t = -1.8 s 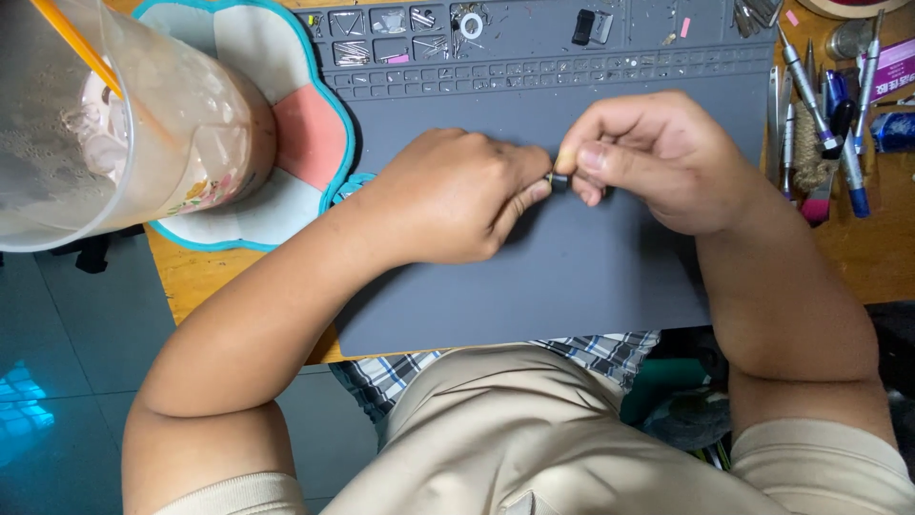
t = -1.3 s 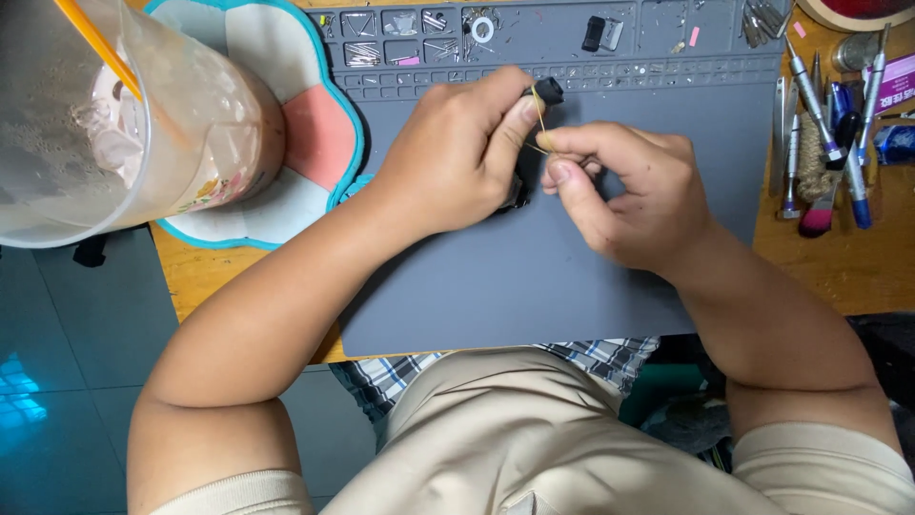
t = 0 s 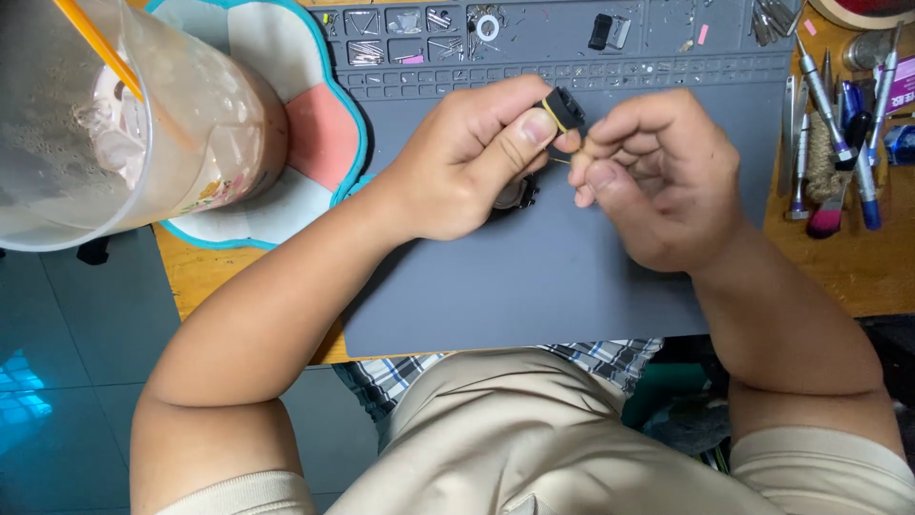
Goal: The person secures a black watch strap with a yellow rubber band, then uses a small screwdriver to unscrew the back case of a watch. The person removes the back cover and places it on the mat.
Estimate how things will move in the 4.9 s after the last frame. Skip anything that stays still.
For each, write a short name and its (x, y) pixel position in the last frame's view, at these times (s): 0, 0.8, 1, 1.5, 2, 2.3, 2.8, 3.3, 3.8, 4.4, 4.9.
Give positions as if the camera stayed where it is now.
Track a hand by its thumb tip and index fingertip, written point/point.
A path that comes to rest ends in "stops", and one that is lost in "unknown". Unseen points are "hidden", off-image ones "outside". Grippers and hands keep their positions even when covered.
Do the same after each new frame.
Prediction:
black watch strap: (562, 109) (568, 116) (563, 100) (553, 116) (539, 68) (557, 93) (554, 82) (567, 149) (577, 171) (570, 120) (539, 74)
yellow rubber band: (552, 117) (559, 125) (553, 112) (545, 146) (540, 87) (544, 153) (571, 117) (561, 159) (581, 151) (557, 139) (538, 109)
left hand: (545, 124)/(560, 154) (552, 133)/(531, 149) (549, 114)/(560, 127) (533, 122)/(566, 106) (517, 91)/(532, 76) (540, 106)/(545, 114) (538, 92)/(554, 110) (541, 150)/(563, 155) (553, 174)/(565, 157) (542, 141)/(539, 140) (525, 93)/(545, 127)
right hand: (595, 162)/(604, 140) (596, 184)/(590, 202) (578, 182)/(590, 184) (559, 228)/(561, 224) (563, 179)/(593, 117) (561, 304)/(550, 295) (621, 165)/(642, 141) (617, 149)/(629, 131) (680, 176)/(668, 3) (587, 230)/(583, 217) (565, 241)/(567, 234)

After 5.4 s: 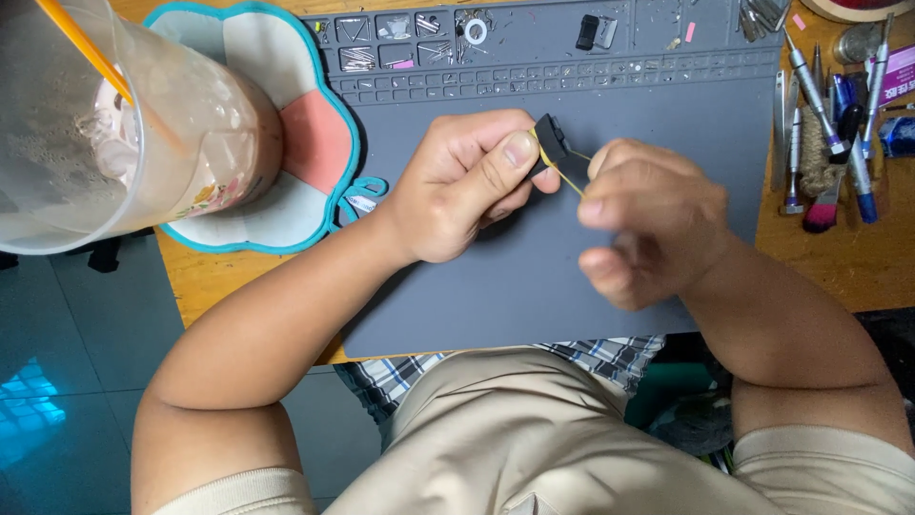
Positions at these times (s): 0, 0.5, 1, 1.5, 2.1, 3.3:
black watch strap: (550, 139) (568, 184) (555, 142) (542, 101) (531, 83) (549, 109)
yellow rubber band: (550, 162) (569, 174) (581, 153) (532, 107) (538, 119) (538, 112)
left hand: (526, 142)/(544, 190) (551, 190)/(553, 182) (529, 136)/(537, 132) (527, 112)/(517, 136) (504, 93)/(532, 134) (504, 131)/(522, 94)
right hand: (596, 258)/(599, 215) (672, 117)/(608, 64) (681, 231)/(627, 56) (552, 172)/(573, 151) (569, 303)/(561, 199) (542, 242)/(555, 223)

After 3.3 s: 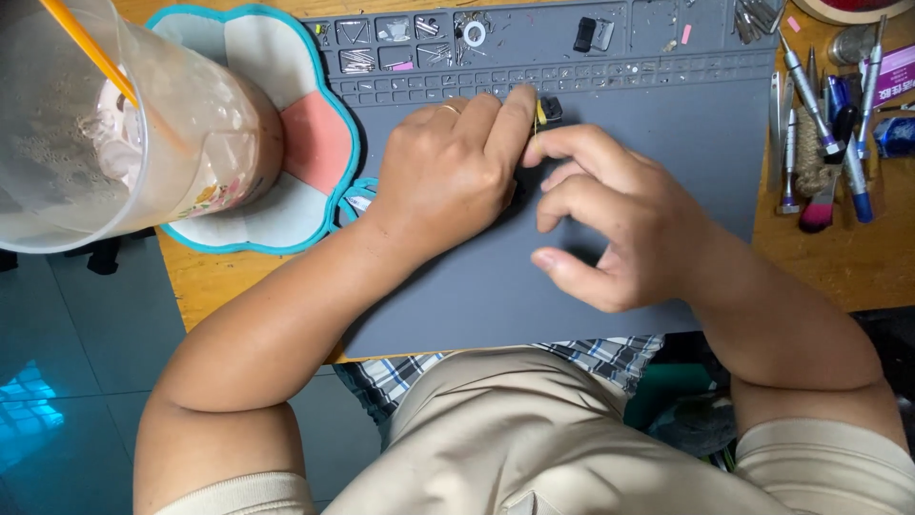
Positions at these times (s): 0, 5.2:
black watch strap: (550, 110) (526, 125)
yellow rubber band: (539, 113) (543, 194)
left hand: (505, 132)/(524, 96) (519, 164)/(533, 155)

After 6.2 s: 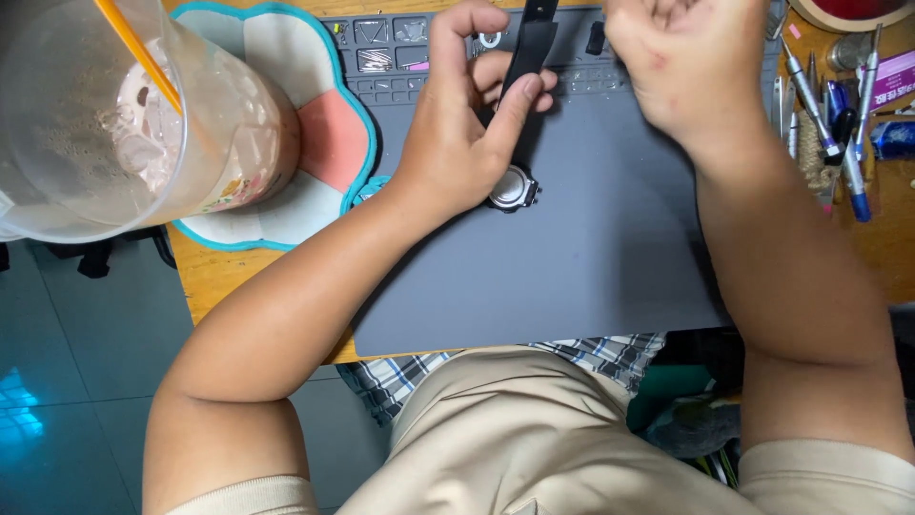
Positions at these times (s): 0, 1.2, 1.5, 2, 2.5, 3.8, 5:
black watch strap: (529, 57) (567, 113) (561, 114) (564, 109) (546, 79) (561, 84) (552, 77)
yellow rubber band: hidden (614, 85) (570, 108) (550, 128) (555, 101) (567, 92) (566, 105)
left hand: (535, 84)/(513, 38) (553, 122)/(563, 116) (551, 129)/(555, 110) (542, 116)/(568, 84) (538, 94)/(550, 45) (547, 95)/(554, 89) (543, 87)/(542, 94)
right hand: outside/(613, 18) (601, 205)/(596, 136) (547, 212)/(565, 153) (527, 216)/(548, 162) (561, 148)/(572, 150) (601, 103)/(586, 127) (607, 122)/(586, 136)

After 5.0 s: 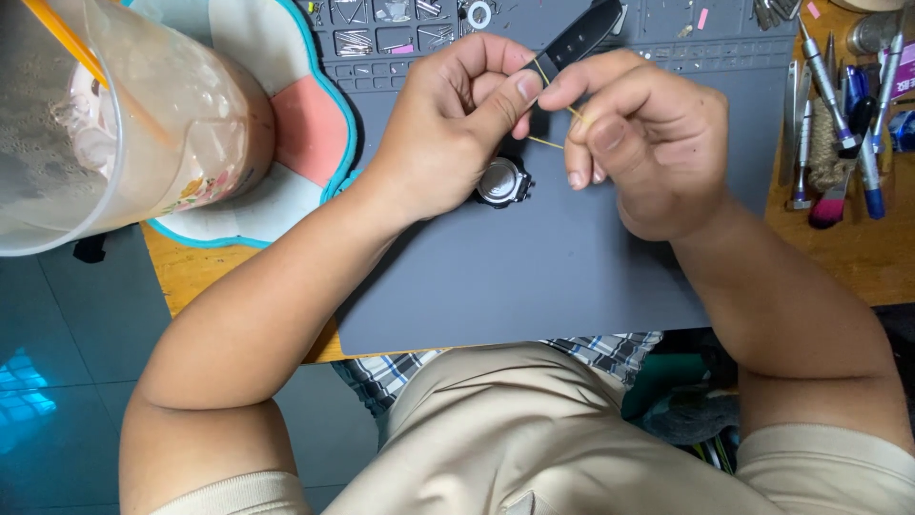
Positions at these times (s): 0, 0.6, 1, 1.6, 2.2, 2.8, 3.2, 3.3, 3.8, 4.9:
black watch strap: (545, 66) (562, 101) (572, 203) (555, 86) (561, 199) (536, 64) (546, 92) (567, 161) (555, 92) (552, 76)
yellow rubber band: (559, 97) (551, 110) (576, 186) (552, 104) (563, 185) (533, 81) (535, 101) (554, 163) (547, 107) (549, 98)
left hand: (535, 77)/(534, 84) (535, 106)/(541, 99) (559, 205)/(556, 199) (542, 87)/(541, 100) (548, 196)/(543, 190) (522, 72)/(519, 78) (525, 107)/(536, 102) (544, 161)/(546, 155) (536, 96)/(536, 97) (528, 84)/(540, 82)
right hand: (604, 119)/(581, 132) (578, 112)/(583, 137) (599, 142)/(594, 170) (578, 137)/(563, 139) (596, 155)/(586, 182) (567, 129)/(543, 106) (594, 105)/(611, 67) (632, 92)/(635, 45) (586, 183)/(579, 158) (586, 163)/(598, 171)

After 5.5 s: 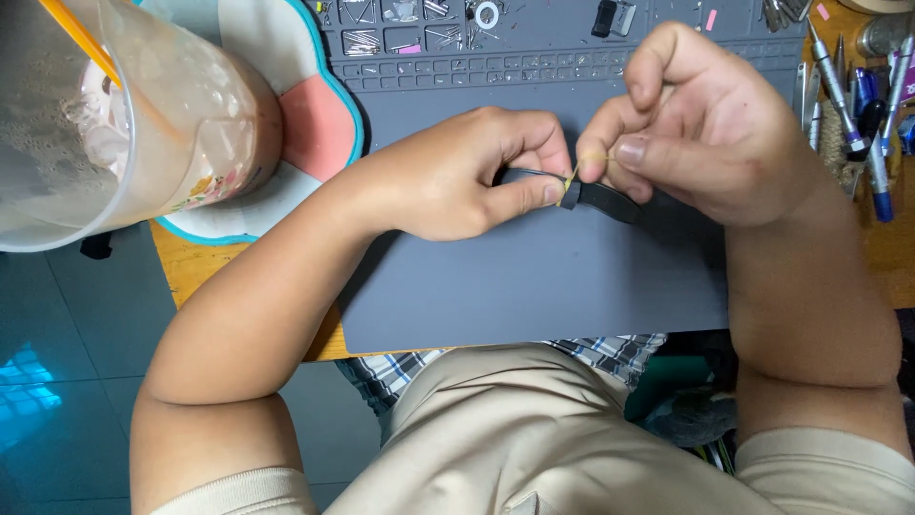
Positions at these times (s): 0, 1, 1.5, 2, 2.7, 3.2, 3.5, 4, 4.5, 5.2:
black watch strap: (570, 193) (566, 87) (575, 100) (566, 92) (568, 186) (571, 92) (557, 69) (560, 66) (571, 91) (567, 91)
yellow rubber band: (568, 186) (555, 106) (566, 112) (559, 102) (564, 175) (561, 97) (550, 83) (553, 83) (560, 106) (552, 111)
left hand: (558, 190)/(551, 185) (541, 84)/(554, 86) (549, 99)/(563, 99) (539, 94)/(554, 93) (553, 182)/(547, 175) (550, 98)/(559, 91) (538, 84)/(546, 67) (540, 85)/(546, 61) (543, 107)/(551, 96) (538, 101)/(554, 95)
right hand: (617, 146)/(642, 104) (575, 218)/(571, 226) (581, 198)/(593, 215) (607, 142)/(630, 149) (621, 147)/(615, 92) (589, 171)/(566, 169) (572, 167)/(571, 172) (554, 178)/(574, 171) (552, 215)/(563, 185) (546, 267)/(533, 255)

